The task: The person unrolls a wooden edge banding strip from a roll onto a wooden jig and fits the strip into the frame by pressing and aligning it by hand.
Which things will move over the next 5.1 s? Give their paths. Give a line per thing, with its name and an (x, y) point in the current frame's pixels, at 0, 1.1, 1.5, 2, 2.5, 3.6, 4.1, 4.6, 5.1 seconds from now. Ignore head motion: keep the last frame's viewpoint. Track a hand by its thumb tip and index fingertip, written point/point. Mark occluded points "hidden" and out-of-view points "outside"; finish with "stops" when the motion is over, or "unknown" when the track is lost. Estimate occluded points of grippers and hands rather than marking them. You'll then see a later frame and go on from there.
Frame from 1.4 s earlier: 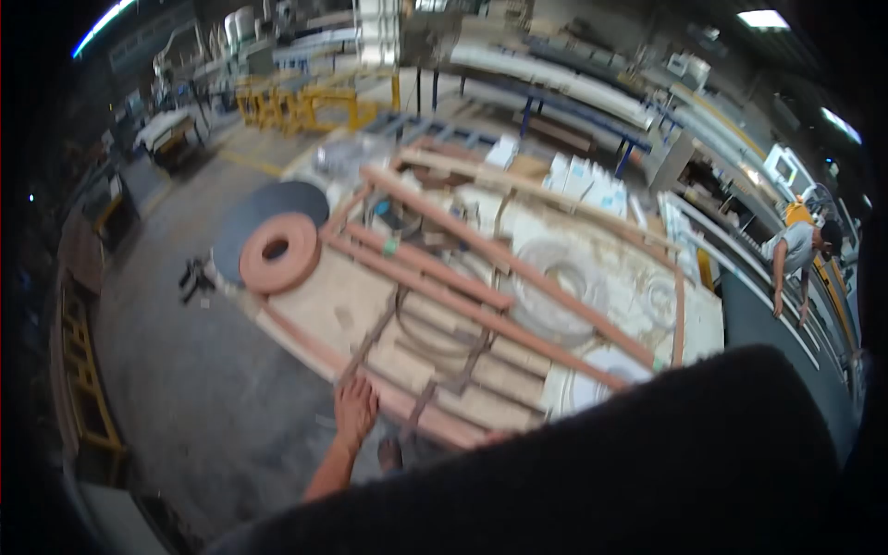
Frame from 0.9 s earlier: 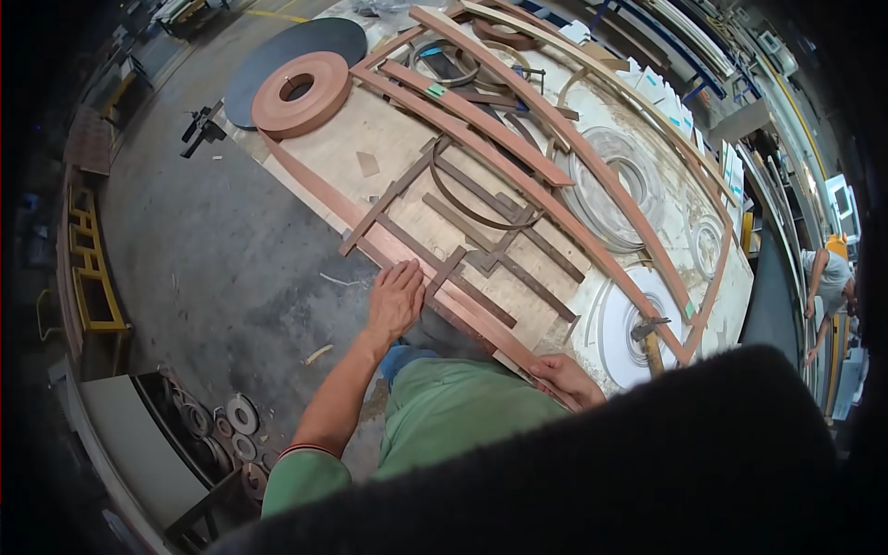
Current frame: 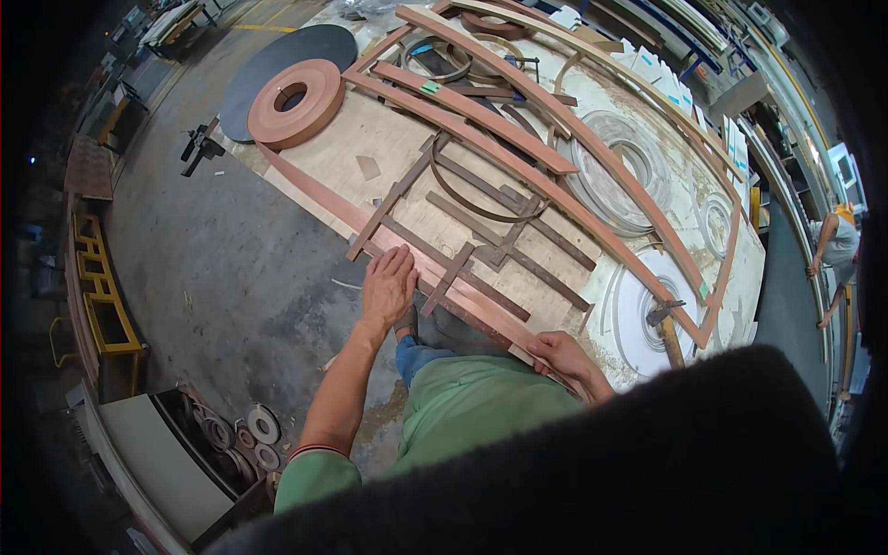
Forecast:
reddish wood edge banding strip: (458, 293) (427, 270) (433, 273) (463, 293) (470, 297) (467, 297) (478, 305) (463, 293) (462, 291)
left hand: (413, 273)/(411, 255) (404, 267)/(400, 249) (440, 295)/(440, 277) (414, 280)/(415, 263) (419, 278)/(418, 259) (404, 266)/(398, 247) (419, 279)/(421, 265) (398, 259)/(398, 242) (397, 259)/(397, 242)
right hand: (529, 346)/(532, 358) (515, 338)/(518, 350) (552, 365)/(553, 374) (508, 330)/(508, 338) (541, 347)/(547, 360) (517, 336)/(516, 343) (536, 353)/(541, 365) (514, 329)/(521, 341) (513, 328)/(521, 341)

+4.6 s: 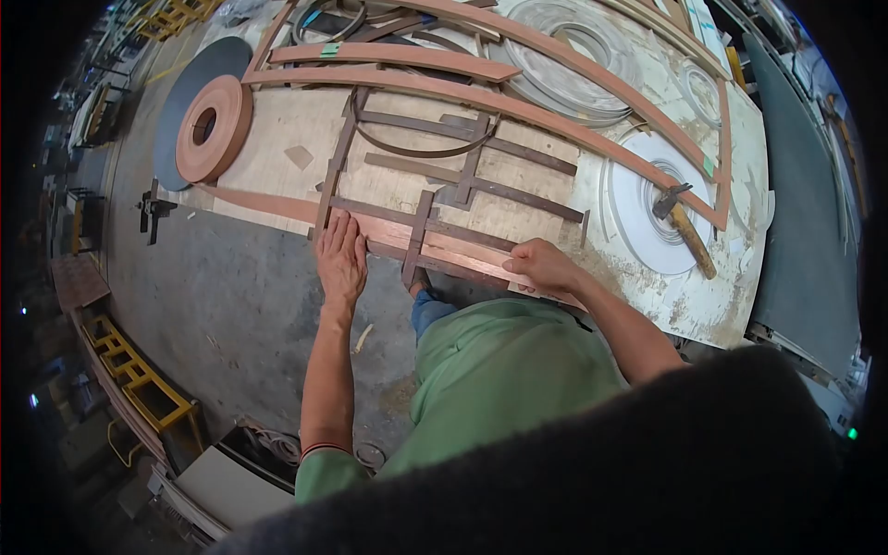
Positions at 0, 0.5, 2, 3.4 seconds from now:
reddish wood edge banding strip: (437, 246) (435, 245) (436, 246) (400, 239)
left hand: (359, 236)/(353, 219) (358, 237)/(352, 219) (421, 278)/(415, 257) (416, 271)/(411, 262)
right hand: (505, 266)/(518, 276) (504, 266)/(518, 276) (491, 260)/(503, 264) (444, 268)/(445, 259)

